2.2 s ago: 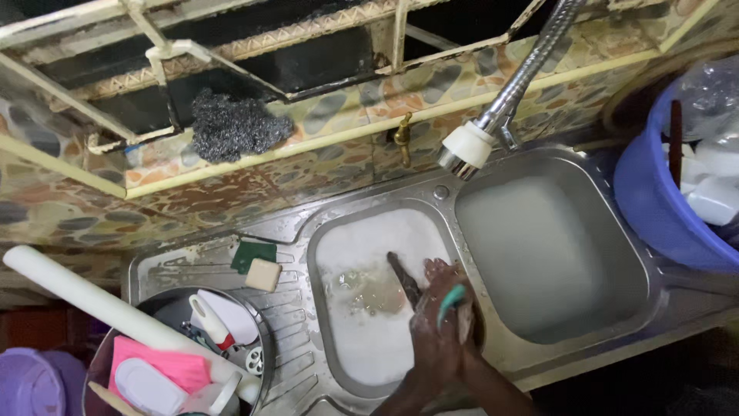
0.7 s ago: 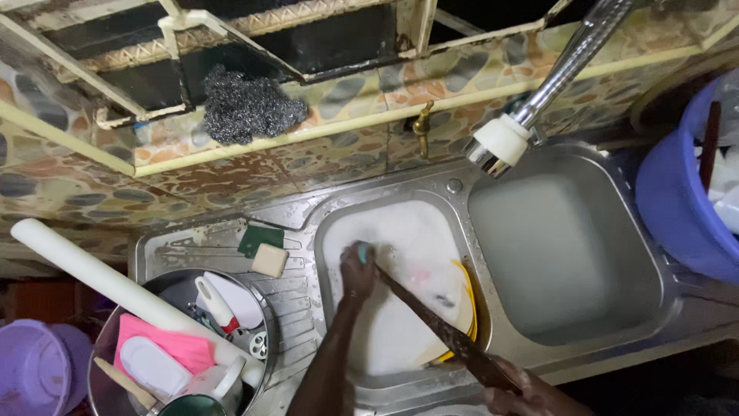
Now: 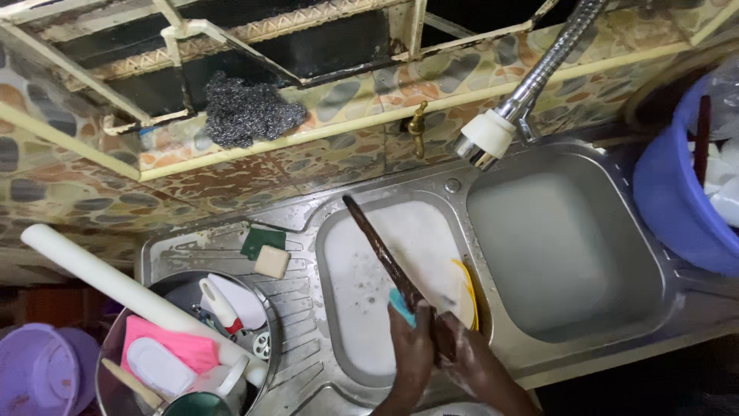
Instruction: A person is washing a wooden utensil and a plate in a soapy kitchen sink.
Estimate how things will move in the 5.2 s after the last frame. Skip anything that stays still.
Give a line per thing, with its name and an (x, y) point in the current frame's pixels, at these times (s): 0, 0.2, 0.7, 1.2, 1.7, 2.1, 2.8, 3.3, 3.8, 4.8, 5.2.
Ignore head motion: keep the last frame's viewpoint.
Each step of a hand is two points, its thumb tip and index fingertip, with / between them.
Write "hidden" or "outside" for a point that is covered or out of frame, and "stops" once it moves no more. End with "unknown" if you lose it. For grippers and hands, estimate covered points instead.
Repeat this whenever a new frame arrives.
long dark wooden cooking stick: (400, 278) (385, 294) (388, 291) (451, 295) (430, 317) (415, 294) (435, 309) (407, 320) (395, 320) (408, 327) (411, 298)
teal sponge: (401, 306) (356, 272) (363, 274) (408, 312) (393, 289) (445, 308) (364, 268) (370, 276) (358, 285) (356, 289) (395, 280)
flexible chrome faucet with white nozzle: (538, 79) (538, 79) (538, 79) (538, 79) (538, 79) (538, 79) (538, 79) (538, 79) (569, 34) outside outside
left hand: (416, 302)/(410, 293) (373, 255)/(373, 265) (369, 260)/(389, 277) (435, 331)/(420, 328) (410, 279)/(398, 295) (461, 298)/(448, 312) (353, 273)/(368, 262) (383, 279)/(365, 252) (374, 284)/(355, 264) (370, 287)/(348, 269) (399, 278)/(387, 259)
right hand: (435, 341)/(427, 330) (420, 358)/(424, 337) (417, 351)/(422, 328) (477, 293)/(468, 266) (532, 366)/(481, 334) (453, 344)/(444, 338) (449, 343)/(436, 326) (433, 310)/(432, 290) (516, 152)/(495, 140) (681, 226)/(673, 194) (421, 326)/(412, 306)

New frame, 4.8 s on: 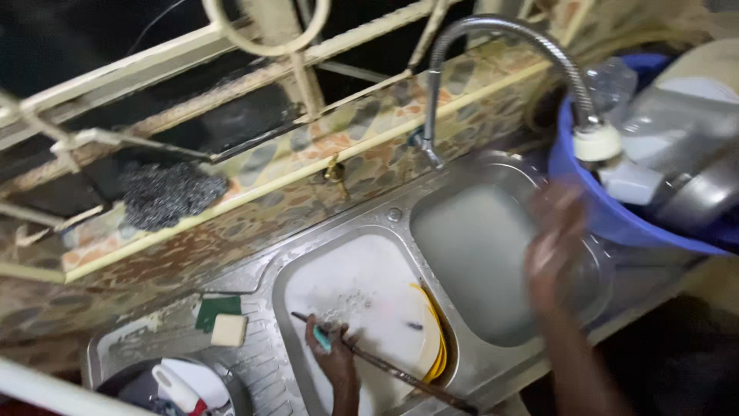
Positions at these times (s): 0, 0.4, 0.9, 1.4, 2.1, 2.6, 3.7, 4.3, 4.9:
long dark wooden cooking stick: (381, 365) (373, 337) (385, 345) (382, 335) (369, 355) (351, 300) (413, 334) (407, 340) (391, 343)
teal sponge: (322, 339) (354, 322) (316, 300) (316, 324) (312, 313) (330, 325) (330, 324) (345, 335) (403, 350)
flexible chrome faucet with white nozzle: (508, 25) (486, 28) stops
left hand: (336, 333)/(311, 320) (357, 320)/(343, 303) (323, 296)/(313, 287) (321, 323)/(314, 310) (293, 301)/(303, 299) (332, 309)/(358, 316) (340, 318)/(335, 314) (353, 332)/(353, 330) (402, 360)/(404, 347)
right hand: (584, 217)/(571, 191) (385, 364)/(376, 344) (409, 380)/(399, 378) (393, 365)/(394, 363) (388, 379)/(375, 363) (373, 341)/(361, 304) (489, 324)/(476, 324) (450, 336)/(448, 334) (434, 346)/(438, 347)

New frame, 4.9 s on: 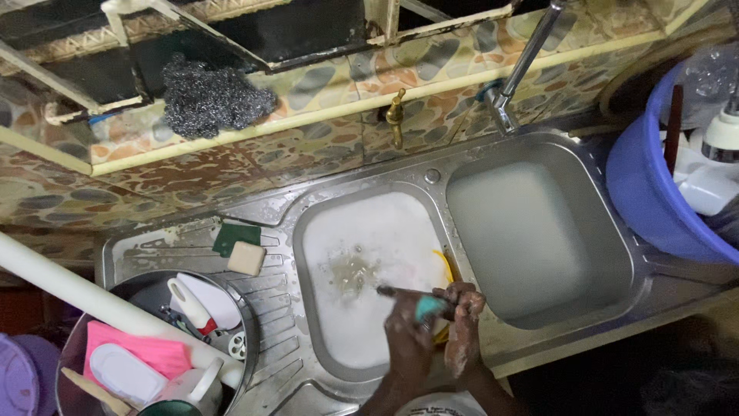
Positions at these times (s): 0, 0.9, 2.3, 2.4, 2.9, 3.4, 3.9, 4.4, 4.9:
long dark wooden cooking stick: (416, 298) (439, 298) (378, 292) (380, 294) (434, 294) (470, 302) (444, 312) (426, 314) (422, 277)
teal sponge: (428, 307) (392, 280) (393, 296) (432, 321) (427, 279) (399, 285) (337, 263) (330, 244) (347, 255)
left hand: (425, 316)/(430, 305) (387, 283)/(392, 277) (475, 332)/(443, 335) (445, 293)/(426, 298) (418, 268)/(434, 279) (392, 280)/(395, 280) (322, 260)/(340, 262) (312, 240)/(334, 237) (356, 259)/(350, 260)
right hand: (460, 310)/(463, 311) (473, 302)/(460, 296) (444, 328)/(430, 315) (457, 329)/(446, 320) (425, 314)/(425, 300) (526, 340)/(510, 311) (495, 332)/(483, 334) (483, 356)/(459, 343) (446, 346)/(439, 344)

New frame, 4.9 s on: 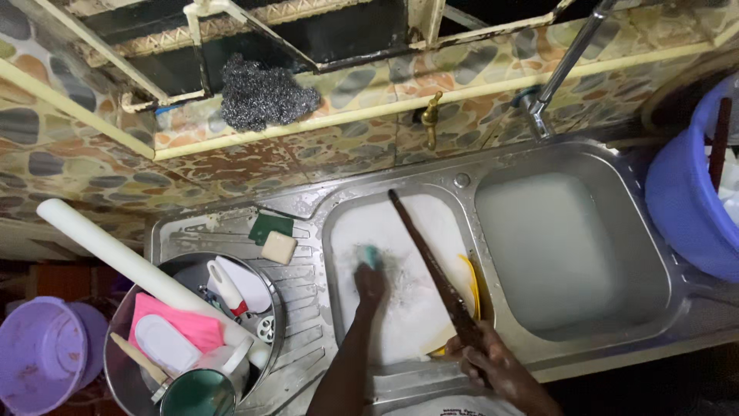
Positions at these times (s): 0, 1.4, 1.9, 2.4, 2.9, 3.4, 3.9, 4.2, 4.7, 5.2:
long dark wooden cooking stick: (441, 282) (365, 272) (348, 242) (348, 242) (348, 242) (348, 242) (348, 240) (365, 244) (419, 299) (415, 310)
teal sponge: (368, 257) (351, 260) (396, 285) (412, 266) (404, 269) (392, 298) (367, 279) (366, 271) (406, 305) (392, 284)
beige soap bar: (278, 247) (278, 247) (278, 247) (278, 242) (395, 285) (322, 263) (272, 267) stops
left hand: (377, 260)/(371, 261) (363, 246)/(360, 250) (393, 269)/(376, 253) (268, 247)/(264, 230) (406, 285)/(391, 272) (336, 256)/(318, 253) (362, 270)/(359, 263) (378, 266)/(372, 264) (402, 303)/(416, 290) (391, 278)/(405, 275)
right hand: (462, 352)/(455, 350) (408, 330)/(403, 307) (406, 293)/(391, 281) (397, 298)/(389, 276) (409, 278)/(404, 263) (406, 301)/(396, 285) (408, 290)/(383, 287) (409, 295)/(392, 294) (436, 315)/(420, 317) (426, 342)/(417, 312)

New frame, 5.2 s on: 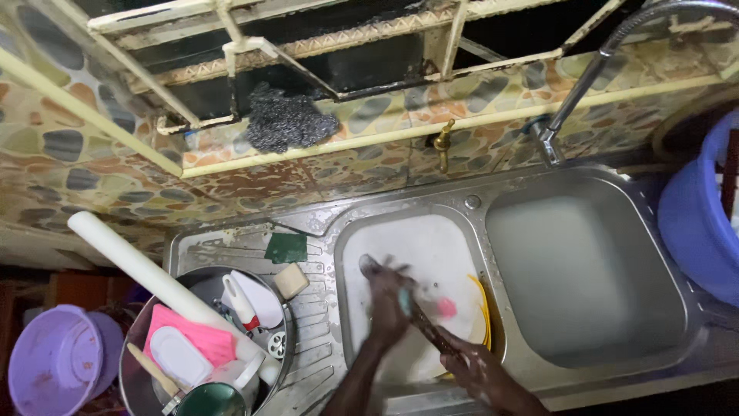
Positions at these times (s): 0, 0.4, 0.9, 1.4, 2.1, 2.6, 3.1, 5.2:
long dark wooden cooking stick: (427, 328) (423, 322) (416, 313) (428, 301) (514, 308) (495, 317) (522, 329) (433, 315)
teal sponge: (405, 302) (408, 299) (378, 279) (423, 294) (417, 344) (419, 316) (416, 318) (402, 305)
left hand: (405, 295)/(418, 293) (415, 289)/(418, 289) (350, 260)/(381, 261) (416, 271)/(439, 278) (427, 318)/(425, 346) (431, 308)/(438, 326) (430, 310)/(429, 332) (410, 305)/(391, 278)
right hand: (438, 362)/(430, 331) (443, 363)/(436, 335) (435, 346)/(430, 331) (457, 296)/(451, 265) (604, 277)/(575, 305) (608, 299)/(581, 311) (663, 319)/(628, 329) (444, 329)/(433, 325)

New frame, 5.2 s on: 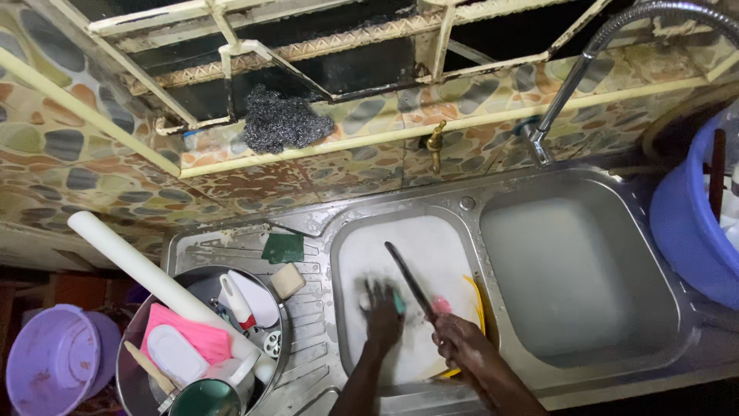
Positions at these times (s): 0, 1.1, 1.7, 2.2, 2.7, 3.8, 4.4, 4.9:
long dark wooden cooking stick: (428, 312) (416, 318) (422, 313) (434, 314) (414, 323) (341, 375) outside outside
teal sponge: (398, 303) (370, 267) (295, 250) (296, 257) stops
left hand: (406, 303)/(387, 276) (355, 253)/(371, 257) (344, 256)/(304, 249) (347, 274)/(371, 275) (390, 335)/(402, 302) (332, 392)/(337, 376) outside outside/(322, 413)
right hand: (439, 325)/(428, 322) (427, 351)/(420, 317) (432, 347)/(421, 317) (439, 342)/(434, 311) (409, 326)/(397, 308) (403, 283)/(404, 297) (375, 325)/(382, 332) (374, 314)/(374, 315)

